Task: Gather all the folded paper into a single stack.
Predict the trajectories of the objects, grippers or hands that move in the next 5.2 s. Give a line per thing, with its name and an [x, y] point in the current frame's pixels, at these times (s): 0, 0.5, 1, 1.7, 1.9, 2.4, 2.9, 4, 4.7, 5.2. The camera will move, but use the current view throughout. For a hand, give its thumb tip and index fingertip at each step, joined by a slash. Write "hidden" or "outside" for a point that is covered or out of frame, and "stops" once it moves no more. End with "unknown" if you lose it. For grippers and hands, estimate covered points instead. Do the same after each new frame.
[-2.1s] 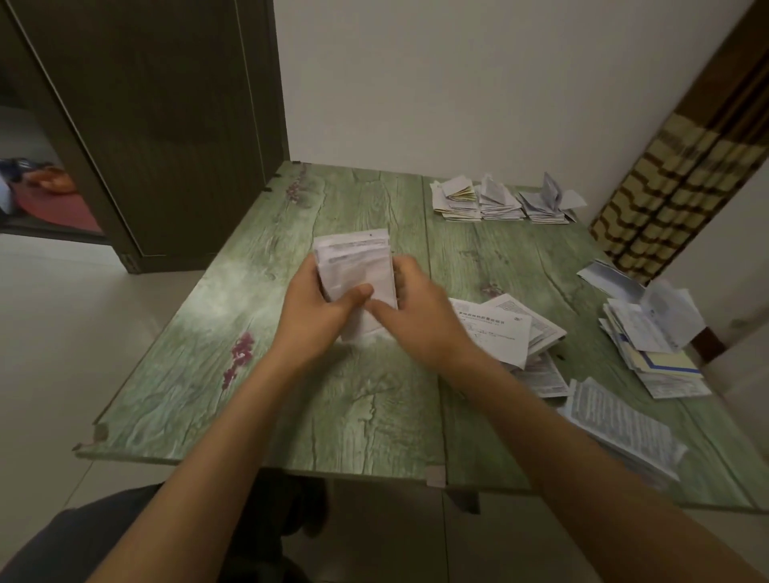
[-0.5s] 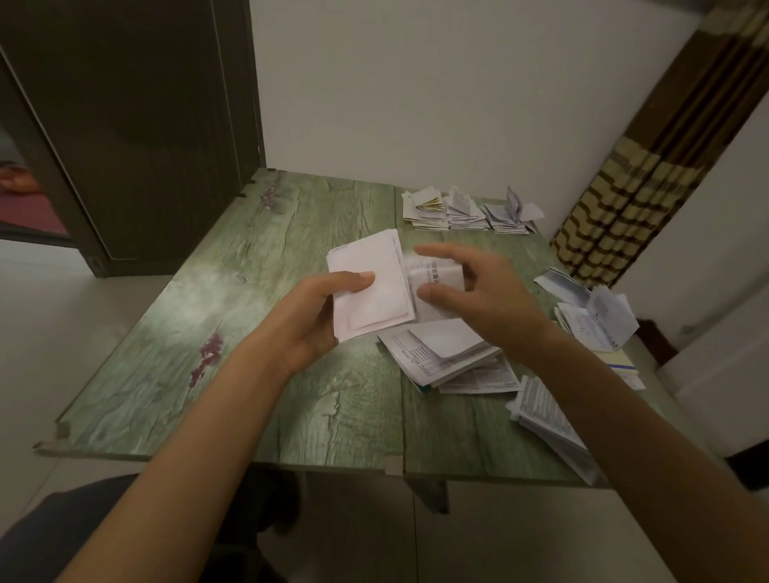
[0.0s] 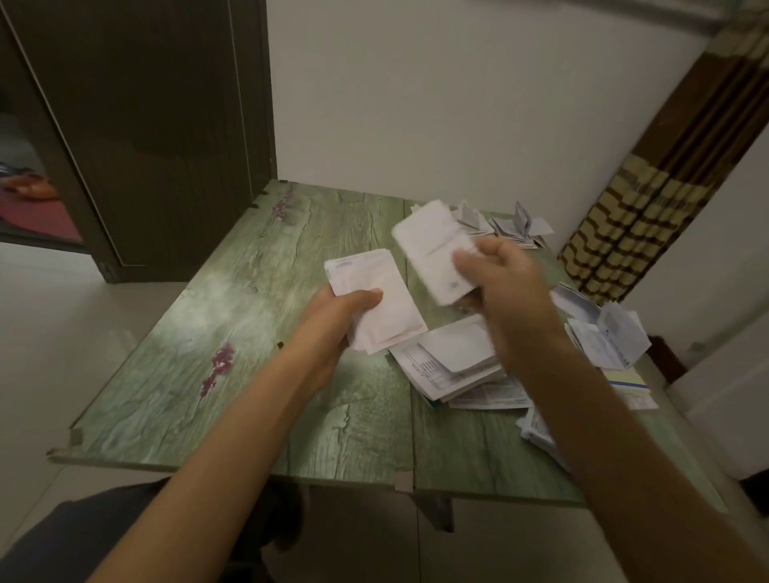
stack of folded white leaflets: [375, 301] [354, 303] [355, 295] [376, 304] [393, 318] [339, 276] [333, 291] [333, 308] [359, 317] [348, 312]
small white leaflet with bold title: [437, 251] [368, 300] [360, 302] [379, 307] [400, 317] hidden hidden hidden hidden hidden
long white leaflet with printed table: [447, 358] [447, 358] [447, 358] [436, 339] [396, 322] [348, 249] [343, 260] [340, 263] [358, 276] [339, 274]
folded leaflet with dense text: hidden hidden hidden hidden [456, 350] [456, 350] [456, 350] [456, 350] [446, 360] [464, 310]
left hand: [378, 293]/[382, 273] [369, 304]/[360, 280] [361, 294]/[354, 272] [381, 298]/[390, 295] [401, 312]/[404, 304] [351, 296]/[300, 230] [356, 317]/[316, 274] [357, 330]/[337, 291] [374, 323]/[358, 301] [364, 320]/[356, 303]
right hand: [454, 254]/[456, 250] [365, 311]/[388, 281] [441, 302]/[462, 268] [457, 324]/[464, 300] [413, 298]/[418, 281] [348, 279]/[358, 249] [332, 310]/[351, 276] [359, 270]/[349, 270] [446, 370]/[433, 327] [461, 300]/[464, 295]

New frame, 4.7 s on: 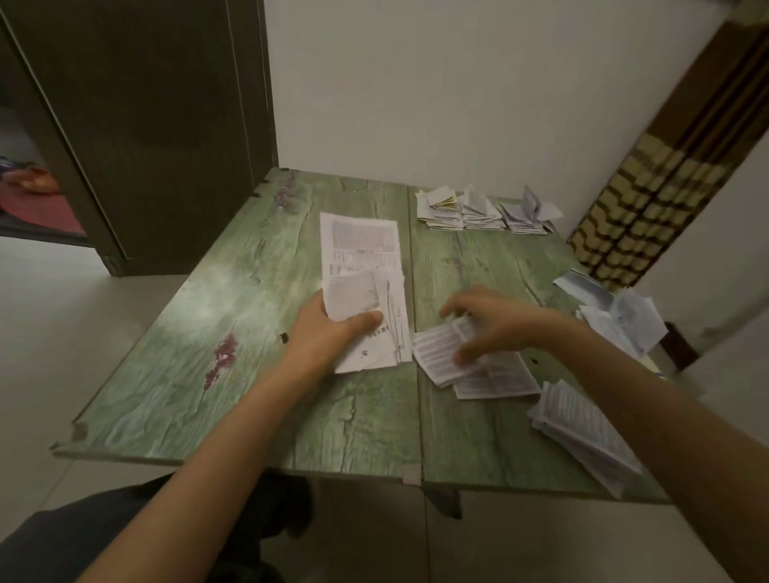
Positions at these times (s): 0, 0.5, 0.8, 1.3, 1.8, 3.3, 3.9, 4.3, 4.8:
stack of folded white leaflets: [364, 307] [353, 302] [359, 303] [346, 290] [359, 287] [389, 295] [449, 331] [438, 336] [413, 320]
long white leaflet with printed table: [362, 264] [341, 263] [345, 250] [340, 237] [359, 244] [386, 236] [447, 274] [434, 283] [408, 275]
folded leaflet with dense text: [454, 350] [473, 299] [362, 295] [345, 299] [355, 299] hidden hidden hidden hidden
flat printed leaflet: [496, 379] [496, 379] [496, 379] [496, 379] [496, 379] [395, 325] [468, 358] [457, 361] hidden
bundle of grey printed leaflets: [585, 433] [585, 433] [585, 433] [585, 433] [585, 433] [585, 433] [593, 433] [589, 356] [432, 328]
left hand: [379, 313]/[362, 291] [369, 310]/[360, 293] [376, 312]/[375, 283] [357, 309]/[350, 276] [370, 305]/[349, 272] [405, 309]/[397, 281] [456, 339]/[454, 319] [446, 343]/[446, 325] [430, 331]/[438, 314]
right hand: [454, 361]/[440, 317] [469, 288]/[472, 283] [375, 291]/[377, 285] [363, 304]/[393, 251] [381, 312]/[384, 272] [400, 298]/[404, 281] [567, 448]/[585, 400] [570, 336]/[554, 333] [436, 328]/[441, 303]

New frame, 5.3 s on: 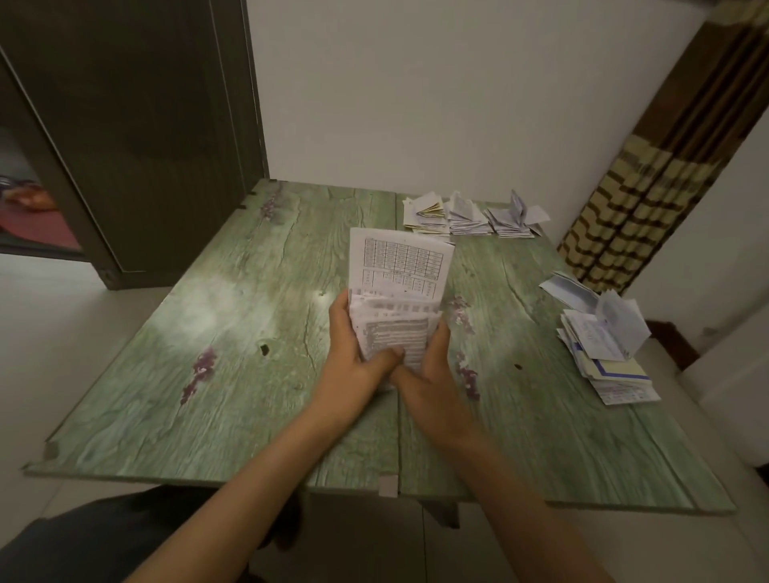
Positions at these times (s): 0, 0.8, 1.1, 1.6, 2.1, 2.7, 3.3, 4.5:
stack of folded white leaflets: [396, 315] [396, 263] [445, 256] [437, 261] [436, 260] [437, 261] [436, 258] [447, 249]
long white leaflet with printed table: [400, 267] [363, 241] hidden hidden hidden hidden hidden hidden
bundle of grey printed leaflets: [396, 340] [420, 263] [453, 244] hidden hidden hidden hidden hidden
left hand: [399, 353]/[367, 285] [406, 274]/[387, 266] [422, 222]/[417, 198] [448, 257]/[448, 242] [444, 267]/[443, 238] [441, 260]/[438, 240] [437, 269]/[435, 242] [447, 244]/[450, 222]
right hand: [387, 362]/[418, 301] [421, 276]/[434, 265] [469, 254]/[460, 250] [453, 250]/[468, 235] [448, 246]/[464, 235] [456, 249]/[474, 238] [456, 247]/[475, 238] [478, 223]/[483, 227]

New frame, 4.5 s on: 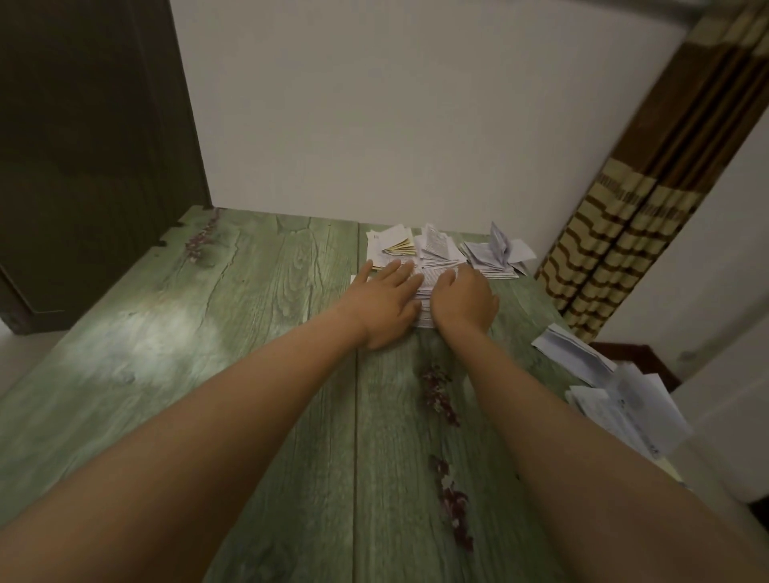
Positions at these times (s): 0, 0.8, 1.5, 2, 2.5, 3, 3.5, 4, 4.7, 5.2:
leaflet pile with yellow and blue sheet: [631, 418] [631, 418] [631, 418] [631, 418] [631, 418] [631, 418] [631, 418] [631, 418] [616, 452] [596, 461]
left hand: [418, 295]/[421, 265] [421, 324]/[391, 270] [415, 297]/[400, 261] [412, 308]/[408, 281] [416, 296]/[410, 265] [423, 281]/[411, 252] [431, 277]/[416, 239] [560, 353]/[539, 335] [593, 445]/[569, 427] [564, 456]/[545, 426]
right hand: [455, 265]/[461, 267] [432, 294]/[443, 282] [444, 272]/[437, 268] [427, 298]/[427, 284] [432, 288]/[422, 275] [441, 284]/[430, 262] [450, 278]/[441, 248] [753, 332]/[740, 317] [593, 436]/[643, 430] [573, 450]/[630, 427]

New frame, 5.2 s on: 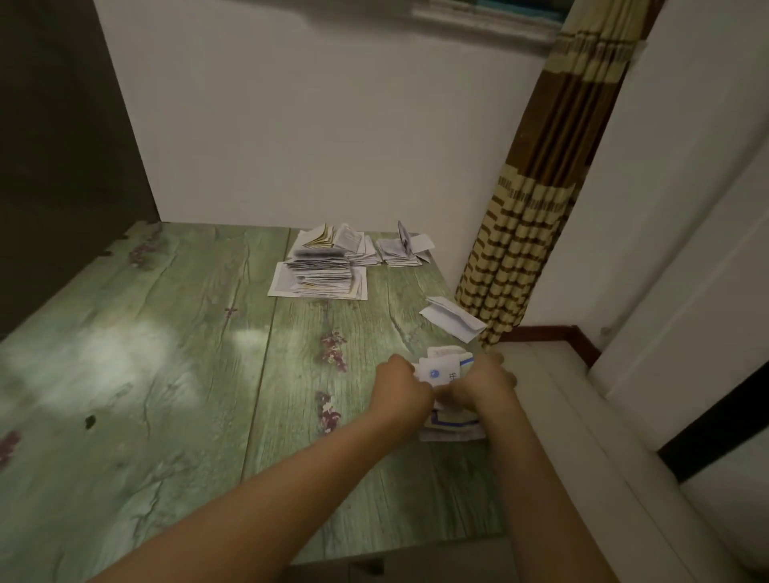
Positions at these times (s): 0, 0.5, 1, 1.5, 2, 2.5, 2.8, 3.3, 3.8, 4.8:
leaflet pile with yellow and blue sheet: [448, 387] [413, 339] [380, 359] [347, 360] [350, 354] [339, 366] [347, 373] [341, 375] [329, 371] [320, 369]
folded bluish-white paper: [453, 319] [453, 319] [453, 319] [453, 319] [453, 319] [453, 319] [453, 319] [453, 319] [453, 319] [340, 362]
left hand: [418, 383]/[411, 365] [399, 344]/[396, 323] [371, 351]/[370, 340] [339, 354]/[343, 345] [351, 349]/[351, 333] [351, 375]/[340, 347] [350, 380]/[349, 355] [337, 369]/[349, 356] [327, 362]/[339, 350] [308, 340]/[325, 345]
right hand: [434, 382]/[483, 364] [394, 348]/[403, 323] [404, 347]/[384, 344] [437, 328]/[425, 337] [367, 340]/[383, 311] [359, 362]/[348, 363] [364, 362]/[363, 350] [356, 347]/[354, 361] [353, 337]/[354, 342] [341, 363]/[353, 348]

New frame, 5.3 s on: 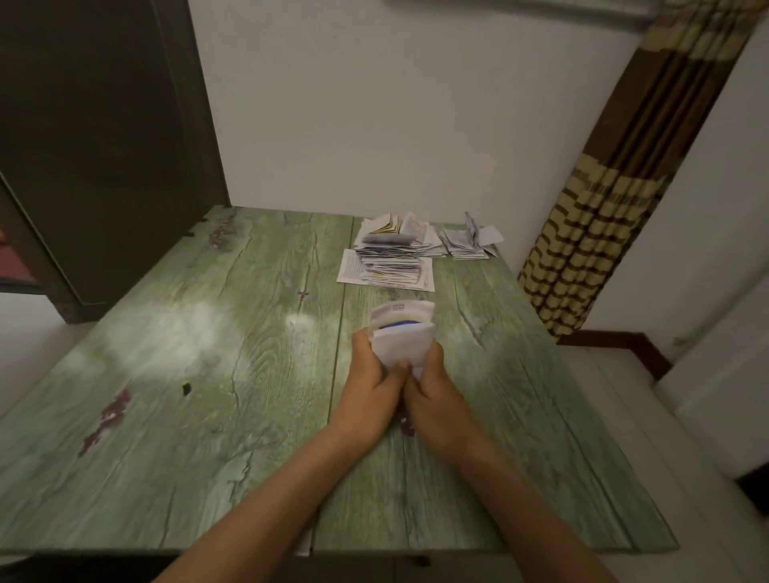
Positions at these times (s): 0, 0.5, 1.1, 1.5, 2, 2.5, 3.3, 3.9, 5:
leaflet pile with yellow and blue sheet: [402, 339] [385, 348] [387, 374] [385, 383] [391, 378] [398, 360] [473, 269] [459, 276] [462, 273]
folded bluish-white paper: [402, 347] [390, 357] [386, 378] [383, 384] [389, 378] [397, 362] [474, 266] [459, 271] [464, 267]
left hand: [402, 356]/[393, 329] [390, 358]/[381, 336] [376, 378]/[362, 303] [373, 365]/[379, 343] [384, 375]/[375, 353] [394, 361]/[398, 354] [431, 317]/[418, 307] [471, 301]/[466, 273] [463, 303]/[459, 280]
right hand: [398, 360]/[402, 342] [405, 348]/[420, 347] [402, 352]/[402, 319] [402, 356]/[395, 345] [407, 347]/[412, 344] [421, 319]/[414, 339] [496, 278]/[498, 276] [482, 279]/[492, 278] [491, 280]/[491, 278]

